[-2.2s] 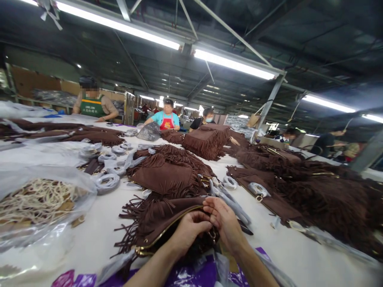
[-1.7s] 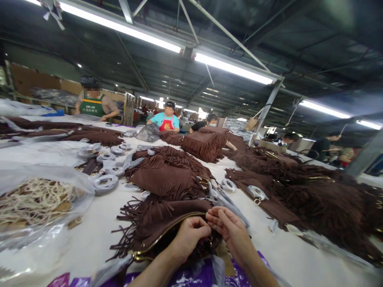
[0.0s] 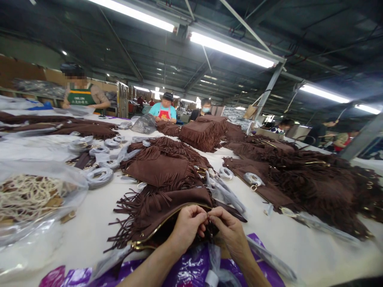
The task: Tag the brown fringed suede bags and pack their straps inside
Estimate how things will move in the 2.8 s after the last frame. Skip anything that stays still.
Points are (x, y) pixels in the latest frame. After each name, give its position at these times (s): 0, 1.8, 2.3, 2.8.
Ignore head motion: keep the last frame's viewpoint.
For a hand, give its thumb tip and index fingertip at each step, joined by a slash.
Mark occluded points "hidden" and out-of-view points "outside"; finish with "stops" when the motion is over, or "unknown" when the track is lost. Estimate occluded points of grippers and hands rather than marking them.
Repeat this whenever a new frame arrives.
brown fringed suede bag: (171, 214) (179, 228) (189, 239) (177, 245)
coiled strap in plastic wrap: (220, 275) hidden (188, 258) hidden
brown paper hang tag with string: (223, 246) hidden (233, 259) (233, 259)
left hand: (208, 215)/(206, 220) (202, 244)/(216, 232) (172, 225)/(171, 233) (126, 250)/(137, 252)

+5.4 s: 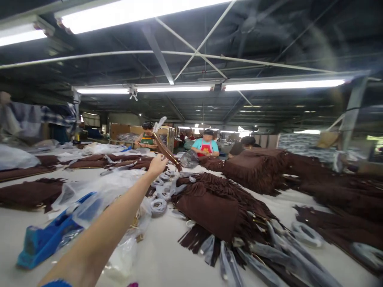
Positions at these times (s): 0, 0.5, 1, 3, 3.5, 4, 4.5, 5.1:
brown fringed suede bag: (166, 151) (155, 162) stops
brown fringed suede bag: (206, 210) (212, 210) (227, 248) (220, 259) stops
brown paper hang tag with string: hidden hidden hidden hidden hidden (184, 242) outside outside
left hand: (179, 166)/(179, 167) (195, 218)/(200, 219) (203, 248)/(213, 253) (133, 248)/(135, 251) (142, 239)/(146, 241) (186, 231)/(186, 234) outside outside

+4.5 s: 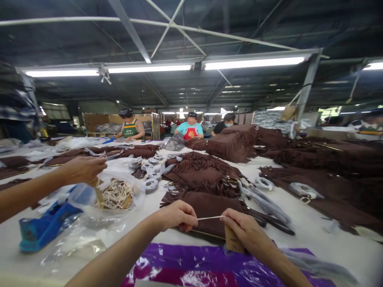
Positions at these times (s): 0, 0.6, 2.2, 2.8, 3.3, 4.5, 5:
brown paper hang tag with string: (234, 238) (244, 279) outside outside outside outside hidden
left hand: (198, 225)/(195, 226) (208, 233)/(214, 232) unknown
right hand: (223, 218)/(225, 229) (230, 245)/(222, 219) (262, 256)/(262, 267) (254, 260)/(252, 270) (252, 256)/(247, 263) (243, 248)/(245, 266) unknown

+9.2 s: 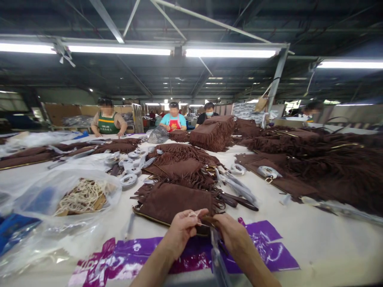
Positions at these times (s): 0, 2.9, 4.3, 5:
left hand: (200, 222)/(197, 223) (138, 235)/(139, 241) (92, 250)/(92, 233) unknown

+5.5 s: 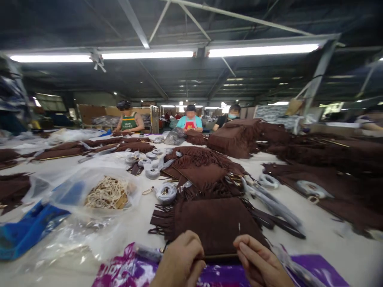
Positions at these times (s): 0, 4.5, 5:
brown fringed suede bag: (212, 227) (210, 215) (206, 218)
left hand: (207, 265)/(208, 265) (235, 233)/(240, 241) (162, 187)/(158, 188)

